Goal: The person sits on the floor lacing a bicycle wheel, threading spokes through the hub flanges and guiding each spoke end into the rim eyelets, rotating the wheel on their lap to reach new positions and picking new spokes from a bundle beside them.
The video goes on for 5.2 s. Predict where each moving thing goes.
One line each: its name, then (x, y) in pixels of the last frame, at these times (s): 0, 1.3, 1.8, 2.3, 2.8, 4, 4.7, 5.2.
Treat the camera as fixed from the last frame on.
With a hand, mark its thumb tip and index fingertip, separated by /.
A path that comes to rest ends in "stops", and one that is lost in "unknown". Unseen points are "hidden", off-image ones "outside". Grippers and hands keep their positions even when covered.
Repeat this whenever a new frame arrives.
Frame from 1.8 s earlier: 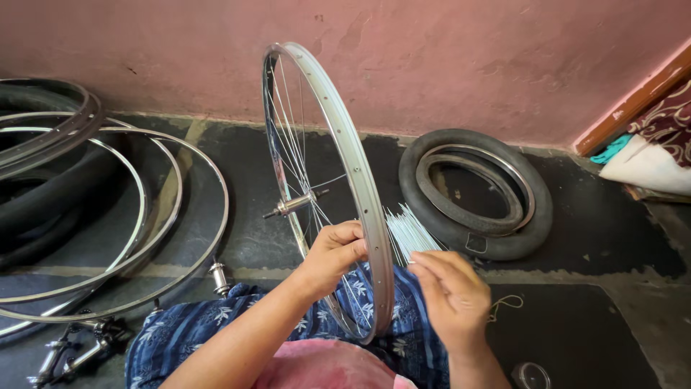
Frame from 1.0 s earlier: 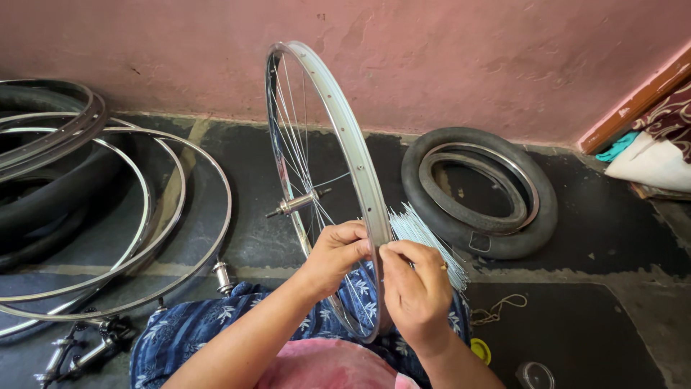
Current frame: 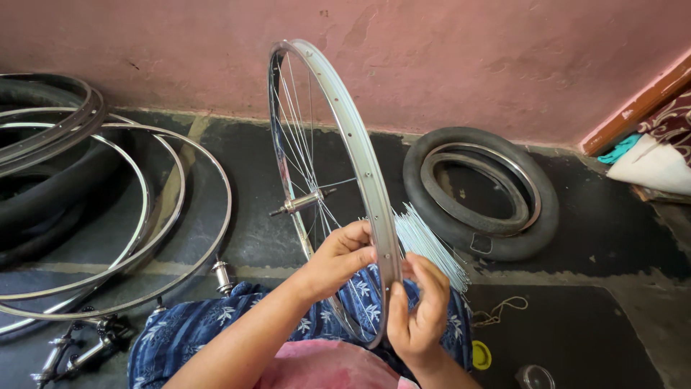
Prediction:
partly laced silver bicycle wheel: (325, 194) (385, 377) (344, 332) (323, 260) (318, 225) (231, 173) (240, 169) (239, 168)
small silver spoke nipple: (389, 256) outside outside (415, 371) (398, 321) hidden hidden hidden
left hand: (378, 253)/(386, 251) outside outside (402, 380)/(409, 369) (386, 325)/(391, 317) (156, 248)/(174, 204) (179, 240)/(197, 194) (191, 242)/(203, 206)
right hand: (399, 285)/(417, 263) outside outside outside (409, 367)/(422, 351) (268, 163)/(269, 163) (266, 145)/(271, 149) (248, 177)/(231, 155)

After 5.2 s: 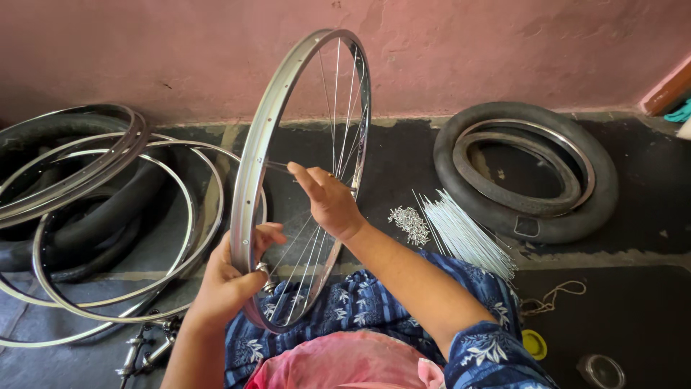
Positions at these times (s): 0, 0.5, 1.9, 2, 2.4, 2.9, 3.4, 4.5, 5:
partly laced silver bicycle wheel: (304, 180) (308, 179) (321, 183) (322, 183) (333, 183) (317, 175) (332, 159) (337, 174) (359, 181)
left hand: (262, 279)/(270, 234) (267, 267)/(267, 232) (297, 290)/(293, 284) (289, 261)/(280, 255) (310, 213)/(316, 182) (305, 244)/(299, 223) (325, 232)/(320, 215) (337, 237)/(332, 218) (412, 230)/(399, 210)
right hand: (312, 189)/(293, 165) (315, 193)/(299, 171) (314, 189)/(313, 182) (315, 192)/(314, 186) (321, 188)/(320, 182) (351, 201)/(345, 195) (413, 212)/(409, 211) (385, 206)/(384, 206) (397, 293)/(398, 288)

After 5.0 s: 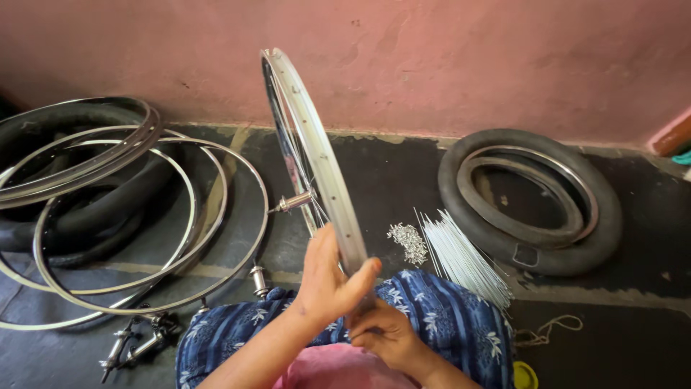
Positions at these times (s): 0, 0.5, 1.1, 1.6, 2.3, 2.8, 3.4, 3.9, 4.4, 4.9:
partly laced silver bicycle wheel: (314, 194) (335, 198) (333, 196) (326, 199) (329, 194) (330, 200) (322, 199) (321, 198) stops
left hand: (372, 265)/(357, 237) (380, 270)/(383, 267) (388, 258)/(394, 259) (373, 256)/(379, 258) (378, 253)/(381, 255) (384, 261)/(388, 259) (375, 257)/(379, 258) (374, 257)/(378, 259) (372, 255)/(376, 255) (373, 250)/(377, 251)
right hand: (352, 344)/(354, 338) (381, 358)/(381, 349) (381, 350)/(381, 341) (379, 344)/(380, 336) (399, 260)/(399, 250) (396, 267)/(394, 254) (386, 262)/(386, 254) (393, 261)/(397, 254) (383, 257)/(385, 251) (383, 253)/(385, 246)

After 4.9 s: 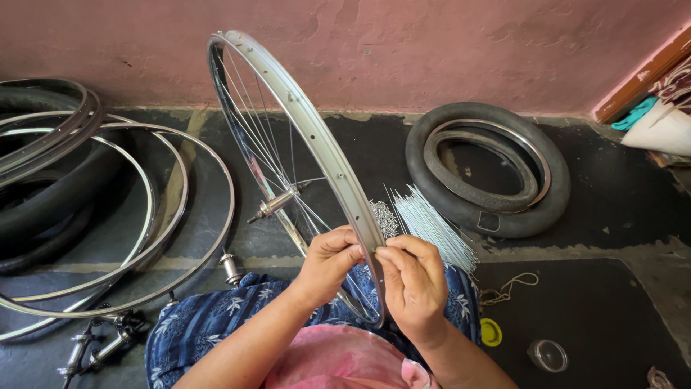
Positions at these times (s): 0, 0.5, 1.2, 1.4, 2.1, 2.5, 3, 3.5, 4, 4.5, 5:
partly laced silver bicycle wheel: (298, 187) (292, 184) (274, 188) (268, 189) (278, 178) (275, 180) (277, 178) (277, 176) (276, 176) (278, 173) (281, 172)
left hand: (365, 249)/(369, 249) (366, 254)/(369, 251) (367, 287)/(368, 233) (377, 272)/(366, 221) (369, 278)/(363, 228) (366, 278)/(361, 228) (365, 281)/(360, 228) stops
right hand: (380, 254)/(383, 247) (383, 258)/(377, 252) (369, 260)/(365, 247) (366, 261)/(361, 247) (362, 266)/(359, 257) (361, 268)/(356, 257) (357, 261)/(357, 254) stops

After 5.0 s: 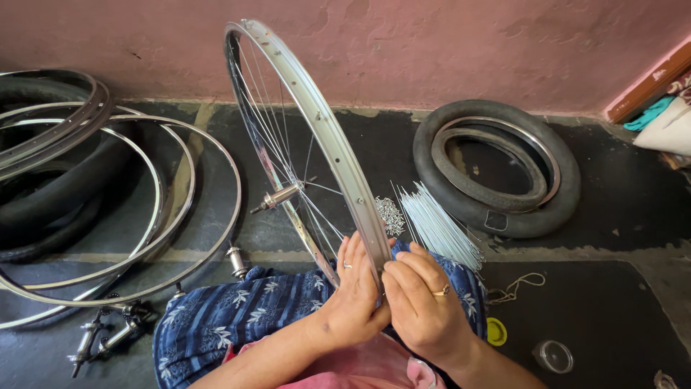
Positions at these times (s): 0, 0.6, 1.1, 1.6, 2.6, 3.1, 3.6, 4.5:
partly laced silver bicycle wheel: (306, 182) (248, 177) (208, 177) (220, 162) (295, 173) (289, 176) (284, 174) (284, 167)
left hand: (387, 298)/(387, 242) (284, 251)/(233, 195) (194, 249)/(135, 193) (194, 243)/(133, 193) (247, 215)/(230, 201) (212, 200)/(205, 207) (197, 193)/(209, 202) (195, 187)/(211, 195)
right hand: (390, 283)/(385, 270) (330, 293)/(331, 267) (300, 247)/(291, 261) (315, 221)/(320, 224) (373, 194)/(385, 189) (368, 195)/(386, 187) (354, 196)/(366, 198) (377, 180)/(370, 191)

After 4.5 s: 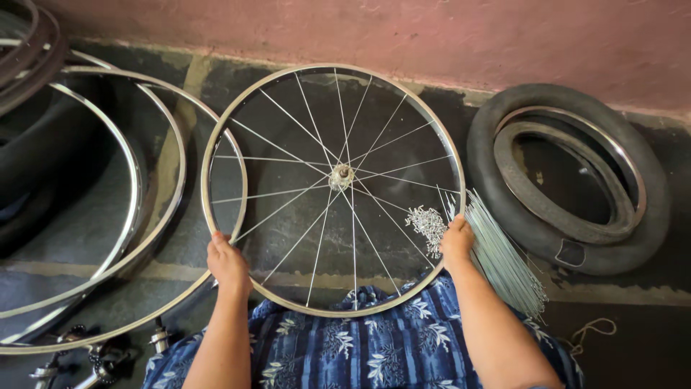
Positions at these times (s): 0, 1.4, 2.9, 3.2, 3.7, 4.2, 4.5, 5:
left hand: (209, 218)/(230, 225) (217, 214)/(240, 222) (212, 209)/(236, 216) (216, 208)/(239, 220) (207, 207)/(230, 215) (217, 205)/(239, 214) (221, 204)/(228, 208) (313, 207)/(260, 172)
right hand: (462, 207)/(446, 219) (460, 193)/(446, 205) (466, 191)/(452, 203) (458, 192)/(444, 204) (463, 184)/(448, 196) (451, 188)/(442, 203) (449, 195)/(446, 206) (366, 166)/(384, 124)

